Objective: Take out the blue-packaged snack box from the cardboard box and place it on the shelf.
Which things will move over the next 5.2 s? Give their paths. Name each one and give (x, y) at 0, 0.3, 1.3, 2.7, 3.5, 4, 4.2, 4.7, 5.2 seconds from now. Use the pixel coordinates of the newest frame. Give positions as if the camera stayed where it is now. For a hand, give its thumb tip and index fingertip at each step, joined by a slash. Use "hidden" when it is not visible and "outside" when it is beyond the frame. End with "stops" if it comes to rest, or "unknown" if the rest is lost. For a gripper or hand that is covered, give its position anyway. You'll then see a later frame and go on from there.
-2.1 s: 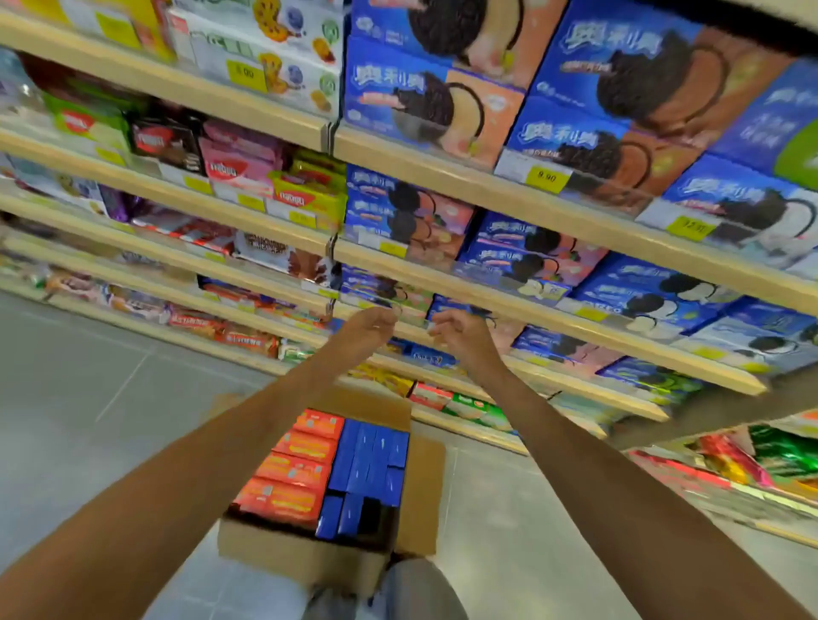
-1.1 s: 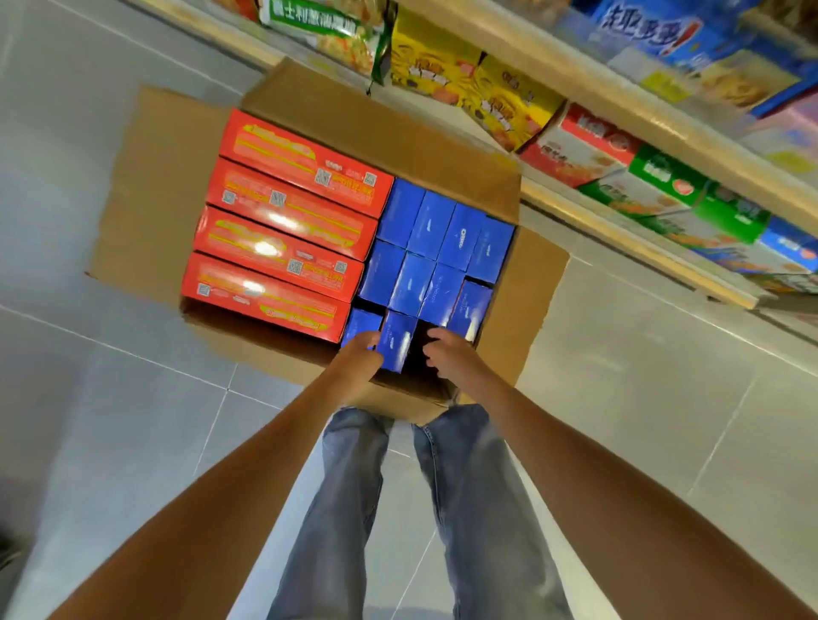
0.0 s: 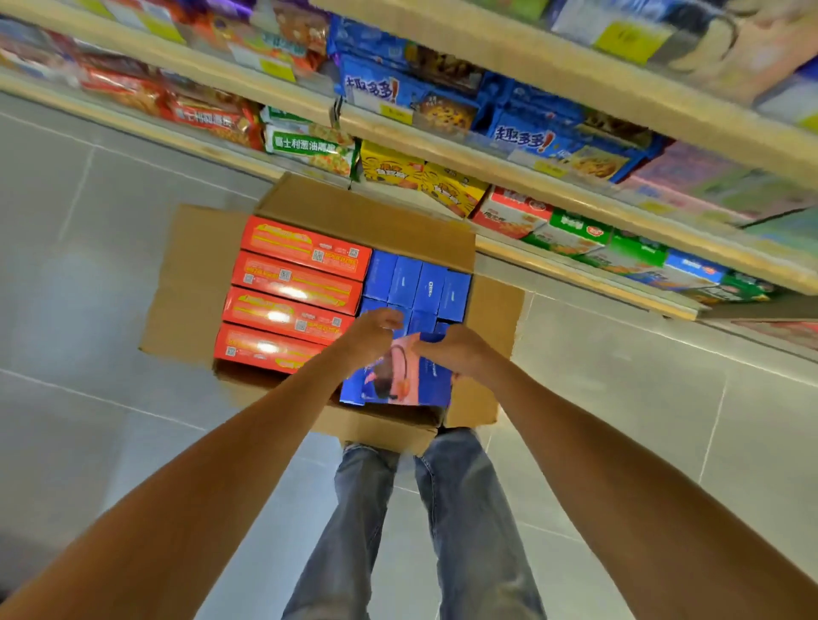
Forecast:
blue and pink Oreo box: (406, 371) (442, 299) hidden hidden hidden hidden hidden hidden hidden
left hand: (385, 336)/(403, 325) (458, 231)/(462, 201) unknown
right hand: (405, 340)/(429, 357) (467, 263)/(506, 266) unknown

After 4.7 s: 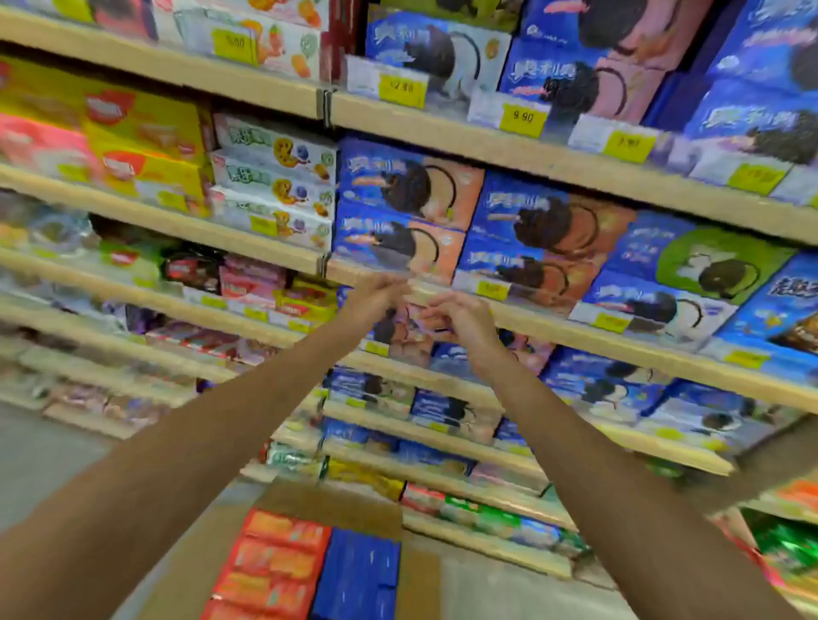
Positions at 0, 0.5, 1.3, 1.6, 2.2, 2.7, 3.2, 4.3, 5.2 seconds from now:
blue and green Oreo box: hidden (307, 608) outside outside outside (392, 544) (452, 381) outside outside
left hand: (406, 287)/(411, 284) (314, 511)/(319, 507) outside outside outside (397, 518)/(388, 473) (453, 336)/(447, 301) outside outside
right hand: (440, 308)/(429, 307) (353, 508)/(348, 511) outside outside (353, 609)/(364, 603) (397, 512)/(400, 493) (453, 315)/(461, 290) outside outside

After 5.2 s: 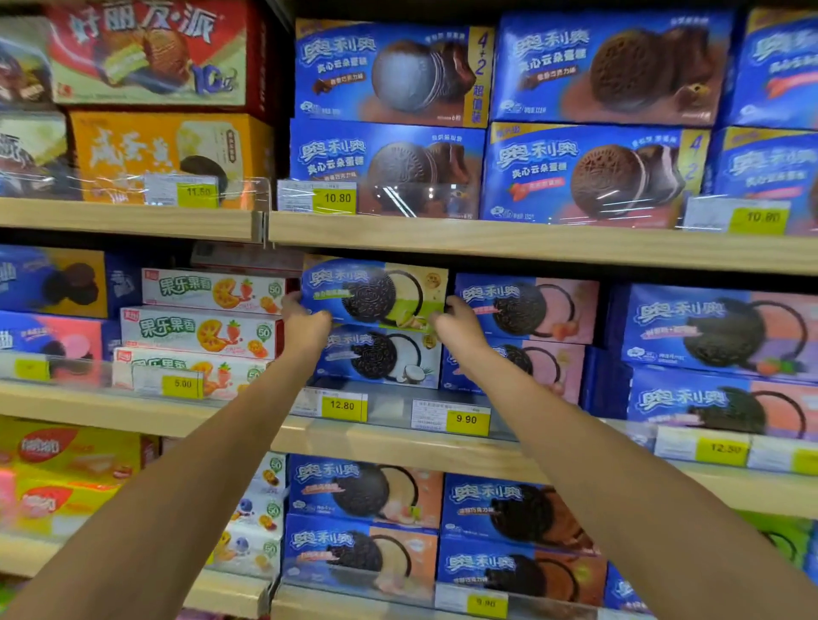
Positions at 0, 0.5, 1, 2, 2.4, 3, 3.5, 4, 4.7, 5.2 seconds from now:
left hand: (326, 318)/(306, 297) (350, 322)/(324, 295) (419, 337)/(415, 312) (356, 499)/(361, 489) outside outside outside outside outside outside
right hand: (437, 319)/(434, 309) (431, 333)/(448, 300) (480, 349)/(481, 325) (384, 507)/(363, 518) outside outside outside outside outside outside

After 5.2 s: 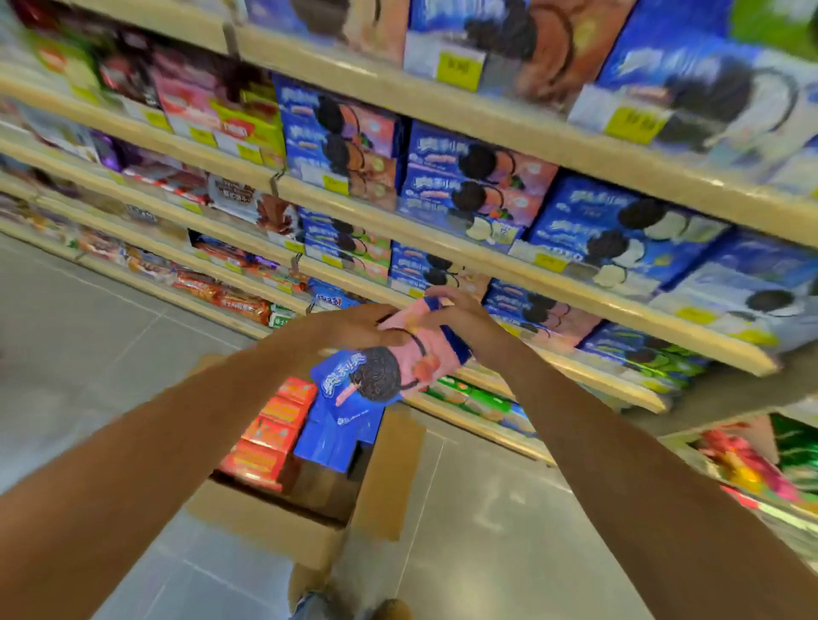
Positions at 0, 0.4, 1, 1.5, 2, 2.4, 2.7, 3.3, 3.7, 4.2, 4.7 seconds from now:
blue and pink Oreo box: (390, 360) (433, 135) outside outside outside outside outside outside outside stops
left hand: (422, 340)/(404, 335) (458, 100)/(465, 96) outside outside outside outside outside outside outside (335, 1)/outside (333, 297)/(333, 297)
right hand: (417, 318)/(420, 294) (486, 40)/(499, 20) outside unknown

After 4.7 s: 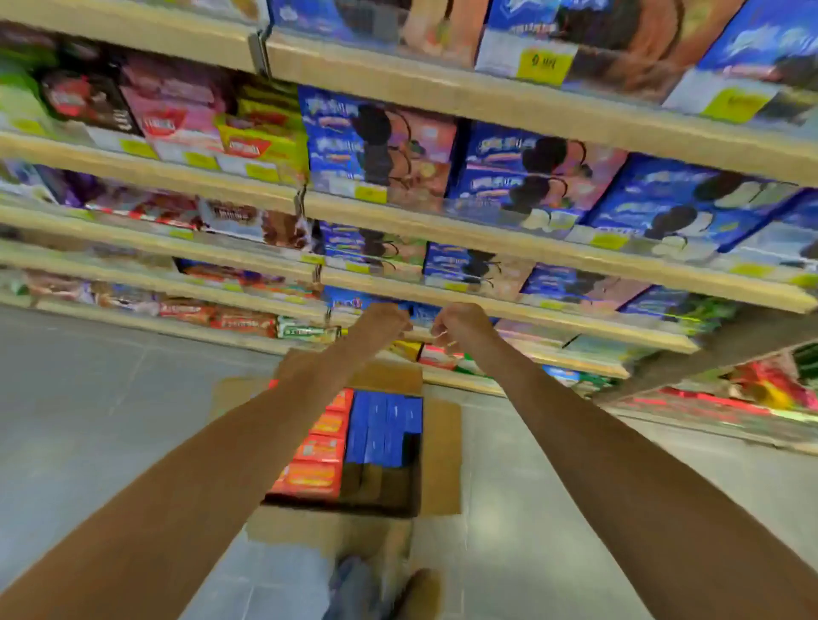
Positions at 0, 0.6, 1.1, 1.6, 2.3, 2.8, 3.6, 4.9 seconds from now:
blue and white Oreo box: (392, 447) (392, 447) (396, 448) (406, 456) (413, 379) (485, 180) hidden outside
left hand: (407, 321)/(411, 323) (380, 455)/(387, 456) (389, 462)/(395, 456) (393, 475)/(404, 466) (423, 362)/(424, 313) (413, 90)/(389, 74) unknown
right hand: (439, 325)/(436, 329) (415, 448)/(412, 448) (401, 451)/(402, 452) (401, 455)/(413, 461) (419, 357)/(424, 349) (526, 137)/(547, 88) unknown

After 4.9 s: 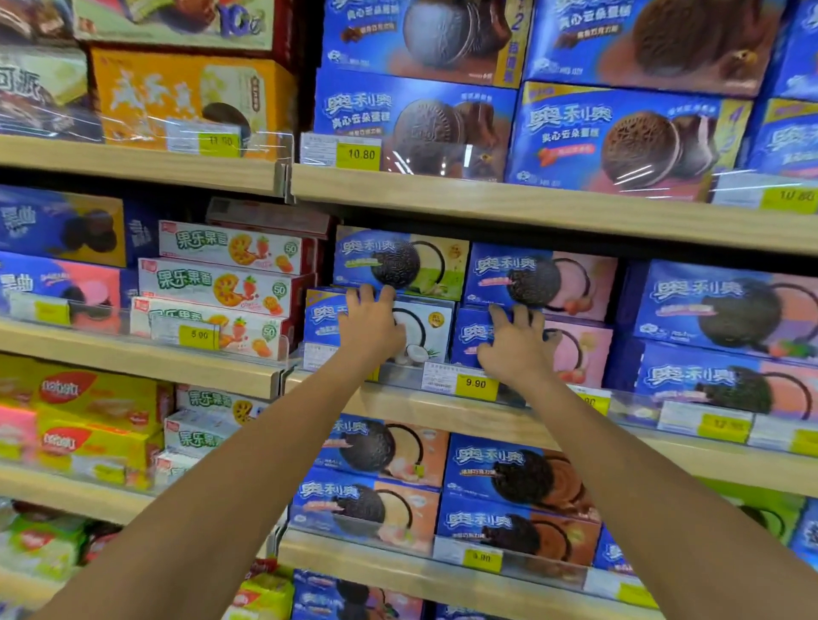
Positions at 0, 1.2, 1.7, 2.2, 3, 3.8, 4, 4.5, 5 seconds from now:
blue and pink Oreo box: outside outside outside outside outside outside outside outside (407, 506)
left hand: (395, 322)/(385, 290) (362, 513)/(370, 492) unknown
right hand: (484, 345)/(494, 303) (435, 516)/(415, 522) outside outside outside outside outside outside (466, 455)/(454, 449)

